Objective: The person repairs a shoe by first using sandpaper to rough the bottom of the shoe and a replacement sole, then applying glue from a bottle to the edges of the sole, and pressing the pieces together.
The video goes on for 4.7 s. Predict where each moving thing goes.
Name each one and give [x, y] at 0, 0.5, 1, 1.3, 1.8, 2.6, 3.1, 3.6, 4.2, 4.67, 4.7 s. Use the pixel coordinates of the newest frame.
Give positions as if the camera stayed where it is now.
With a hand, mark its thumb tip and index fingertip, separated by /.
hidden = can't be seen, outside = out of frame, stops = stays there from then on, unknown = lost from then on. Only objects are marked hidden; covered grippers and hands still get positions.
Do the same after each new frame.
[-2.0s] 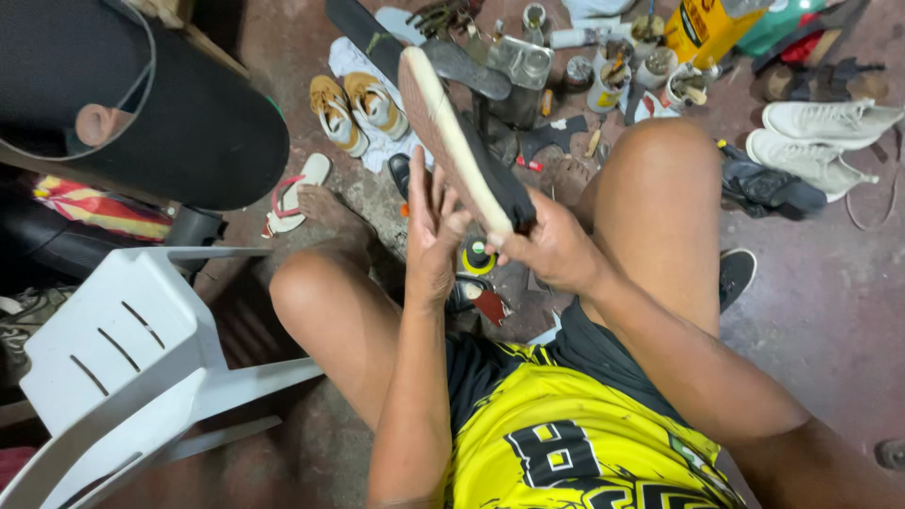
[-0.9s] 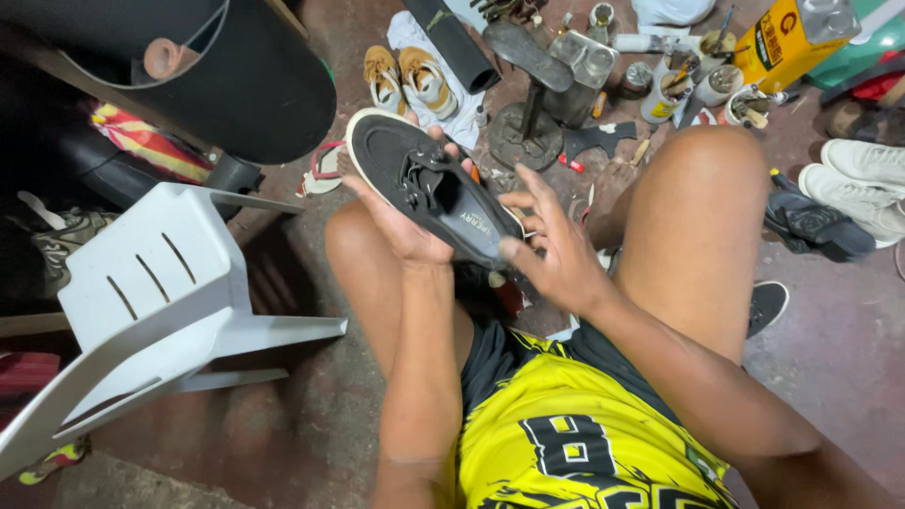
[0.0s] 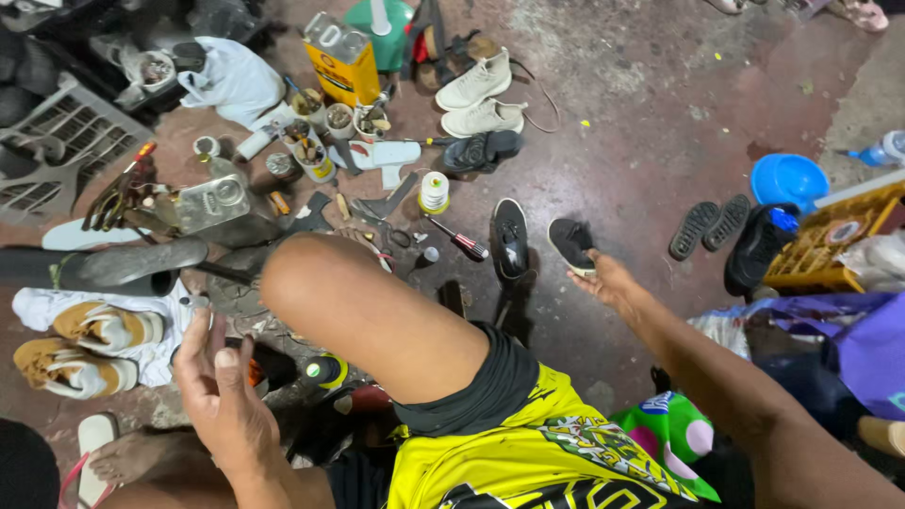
black canvas sneaker with cream sole edge: [509, 238] [509, 238] [509, 238] [509, 238] [509, 238] [509, 238] [509, 238] [498, 235] [489, 247] [512, 190] [504, 177]
left hand: [230, 352]/[205, 326] [222, 344]/[224, 320] [156, 415]/[163, 411] [111, 476]/[96, 461] [230, 417]/[235, 419] [241, 385]/[245, 388] outside [63, 463]/[99, 470] [149, 378]/[148, 379] [128, 371]/[121, 373] [123, 370]/[115, 371]
right hand: [583, 243]/[571, 250] outside [426, 221]/[417, 229] [389, 200]/[380, 186] [352, 233]/[338, 213] [380, 152]/[367, 168] [450, 335]/[449, 330] [507, 262]/[516, 250] [490, 292]/[495, 286] [523, 187]/[539, 166] [519, 183]/[535, 155]

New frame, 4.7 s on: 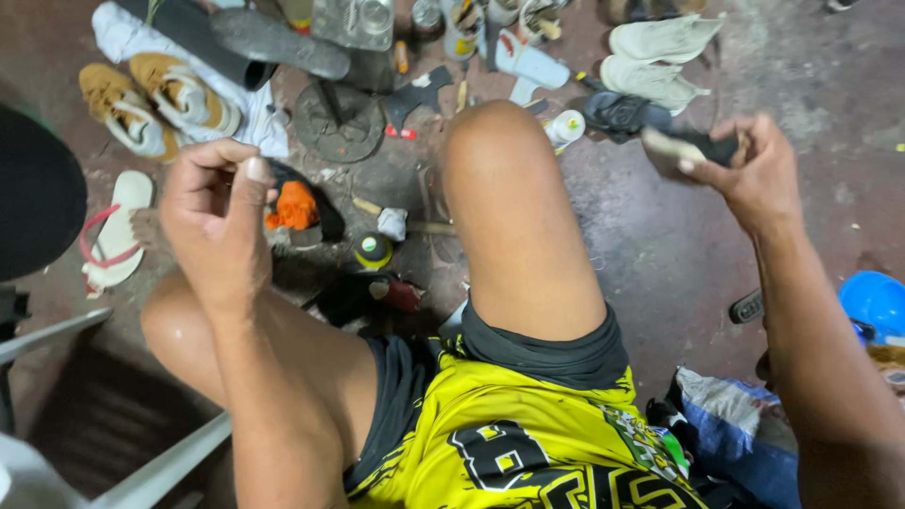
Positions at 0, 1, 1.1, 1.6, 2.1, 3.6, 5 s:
black canvas sneaker with cream sole edge: [690, 151] [349, 175] [352, 169] [272, 139] [180, 214] [139, 161] [26, 262]
torn piece of red sandpaper: [402, 296] [402, 296] [402, 296] [402, 296] [402, 296] [402, 296] [547, 219]
left hand: [259, 159]/[250, 156] [300, 185]/[345, 155] [316, 183]/[355, 157] [260, 156]/[293, 124] [110, 304]/[119, 309] [97, 279]/[134, 266] [70, 237]/[92, 182]
right hand: [684, 165]/[719, 145] [405, 12]/[382, 57] [398, 11]/[367, 58] [335, 122]/[332, 59] [531, 181]/[530, 157] [472, 368]/[474, 371] [550, 232]/[552, 227]

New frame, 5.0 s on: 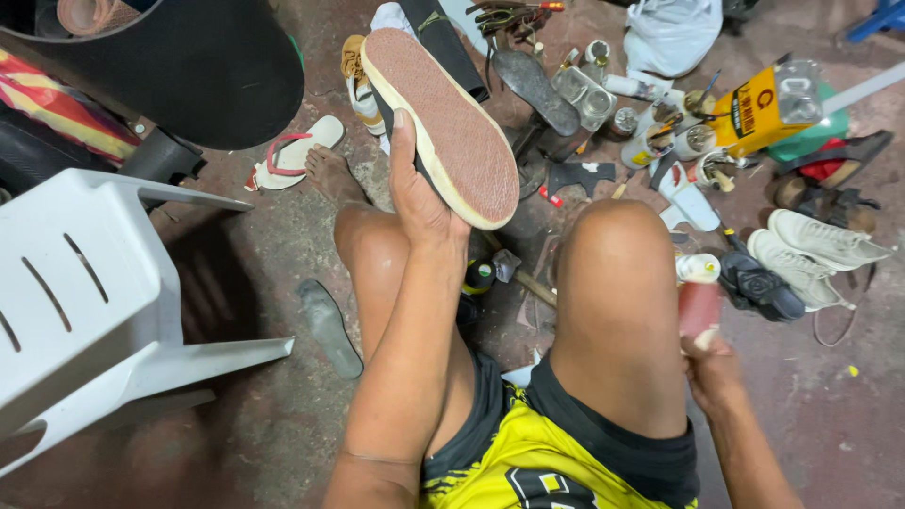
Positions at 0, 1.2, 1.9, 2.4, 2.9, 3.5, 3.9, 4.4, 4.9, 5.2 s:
black canvas sneaker with cream sole edge: [438, 130] [557, 346] [565, 349] [573, 345] [576, 344] [571, 344] [570, 341] [573, 341] [570, 349] [570, 348]
torn piece of red sandpaper: [699, 312] [653, 280] [687, 292] [676, 281] [666, 254] [682, 227] [655, 267] [654, 272] [656, 235] [663, 259]
left hand: [396, 124]/[420, 94] [490, 350]/[465, 277] [563, 308]/[552, 295] [573, 311]/[561, 304] [583, 314]/[564, 306] [572, 310]/[559, 300] [568, 307]/[558, 299] [573, 308]/[558, 298] [569, 312]/[558, 299] [576, 319]/[555, 275]
right hand: [675, 326]/[678, 323] [631, 340]/[593, 292] [625, 335]/[626, 319] [621, 317]/[618, 297] [623, 287]/[639, 264] [638, 273]/[648, 244] [612, 318]/[628, 281] [611, 316]/[634, 291] [617, 276]/[641, 254] [623, 306]/[633, 274]

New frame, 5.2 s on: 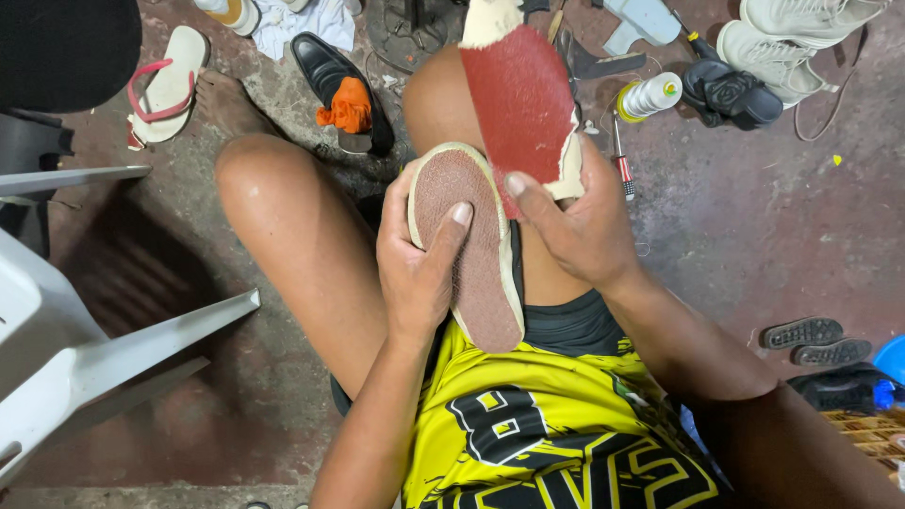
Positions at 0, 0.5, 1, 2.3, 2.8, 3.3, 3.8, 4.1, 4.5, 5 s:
torn piece of red sandpaper: [519, 106] [500, 94] [505, 49] [496, 66] [512, 114] [577, 107] [499, 103] [518, 138] [513, 81] [572, 154]
left hand: [464, 211]/[434, 164] [465, 206]/[428, 163] [466, 217]/[438, 167] [471, 229]/[447, 177] [473, 231]/[441, 177] [465, 227]/[443, 178] [481, 239]/[456, 183] [481, 236]/[457, 181] [478, 236]/[457, 182] [466, 230]/[445, 177]
right hand: [514, 181]/[519, 136] [503, 164]/[517, 118] [494, 121]/[503, 94] [491, 143]/[502, 86] [510, 185]/[530, 153] [554, 192]/[565, 168] [507, 178]/[516, 143] [519, 196]/[528, 155] [508, 152]/[523, 119] [542, 228]/[556, 203]

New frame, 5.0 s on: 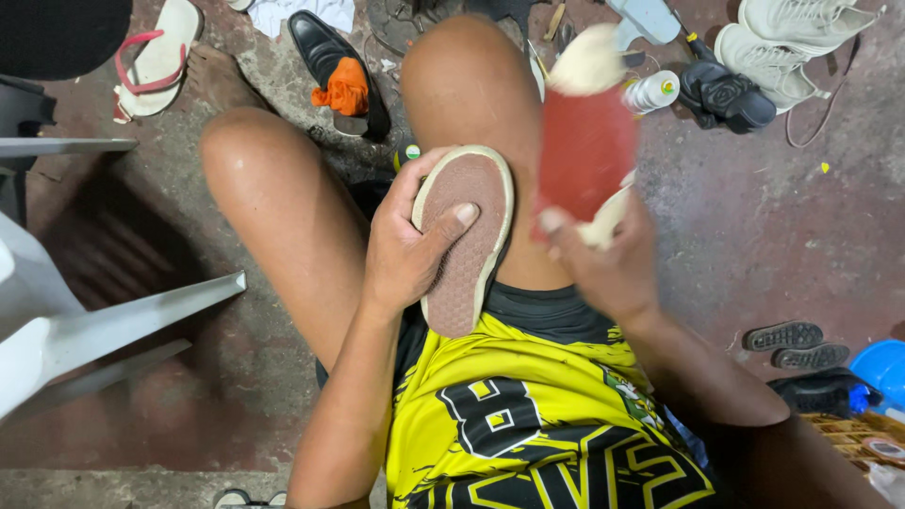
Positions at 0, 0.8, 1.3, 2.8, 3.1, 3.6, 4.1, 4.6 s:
black canvas sneaker with cream sole edge: [464, 239] [460, 239] [459, 236] [448, 197] [449, 194] [449, 191] [458, 227] [455, 221]
torn piece of red sandpaper: [585, 141] [522, 104] [494, 84] [521, 133] [497, 132] [476, 108] [506, 109] [481, 131]
left hand: [475, 210]/[456, 156] [501, 230]/[489, 186] [500, 225]/[487, 178] [481, 243]/[448, 182] [478, 232]/[458, 183] [475, 229]/[465, 188] [451, 202]/[459, 181] [455, 199]/[462, 181]
right hand: [550, 214]/[565, 190] [536, 174]/[541, 157] [516, 147]/[526, 101] [532, 210]/[525, 178] [511, 197]/[513, 173] [494, 172]/[498, 144] [493, 184]/[496, 166] [490, 196]/[496, 176]

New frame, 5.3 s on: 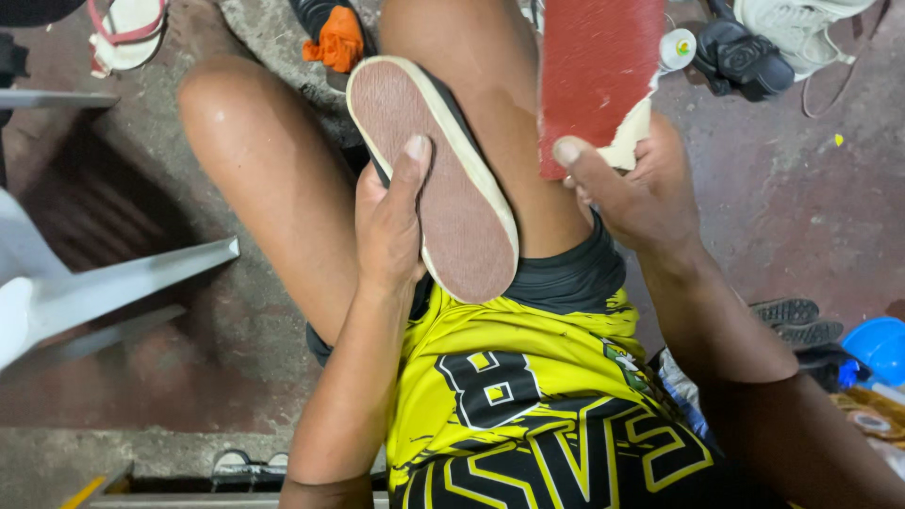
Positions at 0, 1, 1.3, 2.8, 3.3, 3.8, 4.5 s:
black canvas sneaker with cream sole edge: [434, 178] [418, 129] [425, 139] [400, 176] [432, 204] [332, 142] [403, 147]
torn piece of red sandpaper: [600, 73] [597, 94] [601, 123] [466, 43] outside [561, 185] hidden
left hand: [415, 145]/[434, 124] [339, 108]/[399, 72] [365, 118]/[406, 85] [389, 148]/[394, 114] [439, 188]/[440, 162] [363, 159]/[307, 122] [344, 106]/[377, 104]
right hand: [566, 151]/[565, 138] [589, 144]/[597, 131] [590, 163]/[589, 165] [457, 141]/[466, 70] [516, 35]/outside [566, 217]/[577, 202] [568, 180]/[588, 159]

